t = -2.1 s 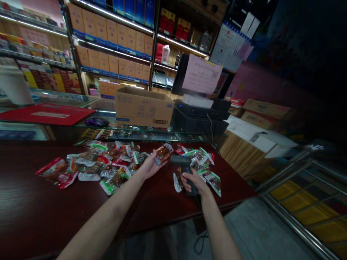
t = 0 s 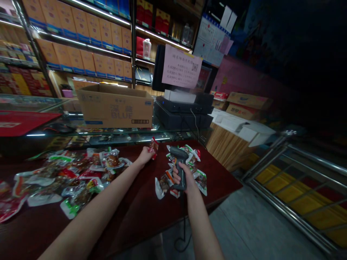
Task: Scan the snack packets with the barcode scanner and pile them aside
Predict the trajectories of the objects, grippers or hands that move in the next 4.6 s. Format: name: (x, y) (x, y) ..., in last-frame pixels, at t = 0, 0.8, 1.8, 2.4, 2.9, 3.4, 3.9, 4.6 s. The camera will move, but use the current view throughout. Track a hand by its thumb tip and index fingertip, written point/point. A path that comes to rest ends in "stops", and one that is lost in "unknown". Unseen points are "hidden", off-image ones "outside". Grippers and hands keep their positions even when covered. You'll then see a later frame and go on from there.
black barcode scanner: (181, 164) (175, 169) (175, 167) (176, 167) (180, 166) (189, 161) (188, 160) (172, 171)
red snack packet: (154, 148) (145, 157) (150, 157) (137, 159) (127, 161) stops
green and white snack packet: hidden hidden hidden hidden hidden (175, 154) (165, 154) (148, 157)
left hand: (156, 152)/(155, 148) (144, 161)/(147, 157) (146, 164)/(151, 163) (146, 169)/(147, 159) (145, 169)/(135, 160) (177, 159)/(171, 155) (161, 148)/(158, 152) (145, 157)/(144, 156)
right hand: (179, 162)/(175, 163) (175, 169)/(169, 169) (171, 170)/(169, 169) (173, 169)/(171, 168) (177, 166)/(175, 168) (189, 160)/(185, 160) (188, 161)/(183, 160) (168, 174)/(166, 171)

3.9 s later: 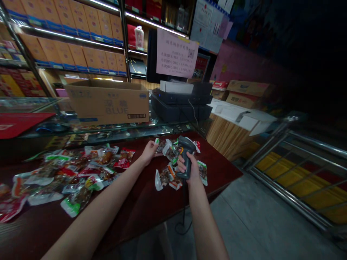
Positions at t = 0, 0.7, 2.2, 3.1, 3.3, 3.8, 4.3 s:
black barcode scanner: (187, 152) (170, 164) (186, 153) (171, 162) (171, 163) (172, 162) (186, 154)
green and white snack packet: (164, 147) (146, 151) (116, 156) (116, 156) (116, 156) hidden hidden
green and white snack packet: hidden hidden (167, 156) (142, 153) (142, 155) (131, 157) (116, 152)
left hand: (159, 142)/(156, 146) (143, 151)/(142, 151) (166, 157)/(160, 149) (148, 158)/(145, 151) (148, 158)/(146, 153) (137, 153)/(130, 143) (136, 156)/(130, 150)
right hand: (186, 153)/(181, 152) (167, 167)/(165, 164) (183, 153)/(181, 154) (167, 166)/(165, 163) (165, 168)/(166, 166) (167, 166)/(167, 163) (182, 155)/(181, 156)

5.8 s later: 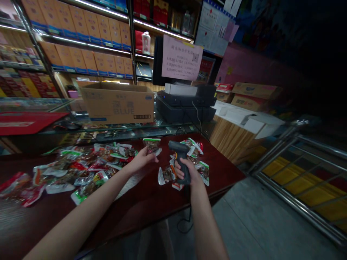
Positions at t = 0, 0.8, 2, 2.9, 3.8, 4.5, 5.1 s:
black barcode scanner: (182, 157) (176, 162) (172, 164) (178, 159) (192, 151) (178, 160) (169, 166)
green and white snack packet: (152, 146) (148, 156) (151, 159) (134, 149) (133, 147) stops
green and white snack packet: hidden hidden hidden hidden (180, 146) (149, 150) (141, 159)
left hand: (157, 155)/(157, 149) (148, 165)/(148, 146) (149, 167)/(147, 147) (134, 158)/(139, 150) (184, 148)/(178, 147) (150, 146)/(143, 149) (144, 157)/(144, 156)
right hand: (180, 159)/(176, 157) (175, 166)/(169, 163) (168, 169)/(167, 166) (174, 162)/(172, 159) (191, 152)/(189, 151) (175, 162)/(172, 160) (166, 171)/(165, 170)

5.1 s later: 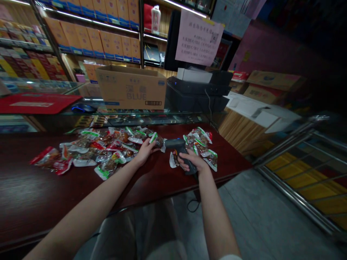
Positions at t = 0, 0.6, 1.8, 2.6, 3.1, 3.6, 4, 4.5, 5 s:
black barcode scanner: (181, 151) (181, 152) (202, 143) (203, 141) (187, 147) (181, 150) (181, 149) (183, 149) (194, 141)
green and white snack packet: (158, 142) (159, 144) (155, 135) (149, 142) hidden hidden hidden hidden hidden
green and white snack packet: (190, 140) (190, 140) (190, 140) (185, 136) (165, 134) (158, 141) (158, 141) (142, 134) (135, 131)
left hand: (157, 141)/(156, 141) (158, 145)/(157, 143) (161, 145)/(157, 140) (182, 137)/(180, 134) (164, 137)/(161, 134) (160, 146)/(160, 136) (159, 147)/(160, 134) (142, 135)/(142, 127) (139, 139)/(142, 133)
right hand: (179, 154)/(177, 154) (178, 157)/(177, 154) (201, 138)/(198, 139) (202, 138)/(198, 138) (185, 149)/(182, 147) (179, 154)/(175, 151) (178, 155)/(176, 153) (181, 152)/(177, 150) (192, 143)/(188, 142)

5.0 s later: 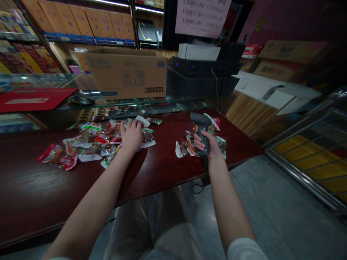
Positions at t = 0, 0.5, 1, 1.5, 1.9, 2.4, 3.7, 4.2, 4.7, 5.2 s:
black barcode scanner: (202, 129) (219, 133) (216, 134) (192, 134) (184, 137) (183, 139) (221, 133) (218, 133) (216, 135) (182, 144)
green and white snack packet: (208, 138) (208, 138) (201, 129) (161, 123) (161, 127) (162, 128) (160, 130) (160, 130) hidden hidden
green and white snack packet: (210, 122) (210, 122) (210, 122) (210, 122) (210, 122) (210, 122) (210, 122) (203, 123) (181, 123) (159, 135)
left hand: (142, 131)/(144, 123) (178, 135)/(177, 133) (192, 132)/(188, 129) (160, 127)/(158, 122) (161, 131)/(161, 122) (161, 132)/(164, 127) (191, 126)/(188, 122) (199, 127)/(199, 123) (177, 124)/(176, 114) (154, 134)/(159, 131)
right hand: (200, 131)/(195, 130) (217, 133)/(212, 133) (213, 135)/(210, 135) (188, 137)/(185, 135) (180, 139)/(178, 138) (178, 143)/(177, 141) (218, 133)/(216, 136) (215, 133)/(215, 136) (213, 135)/(210, 135) (179, 146)/(176, 144)

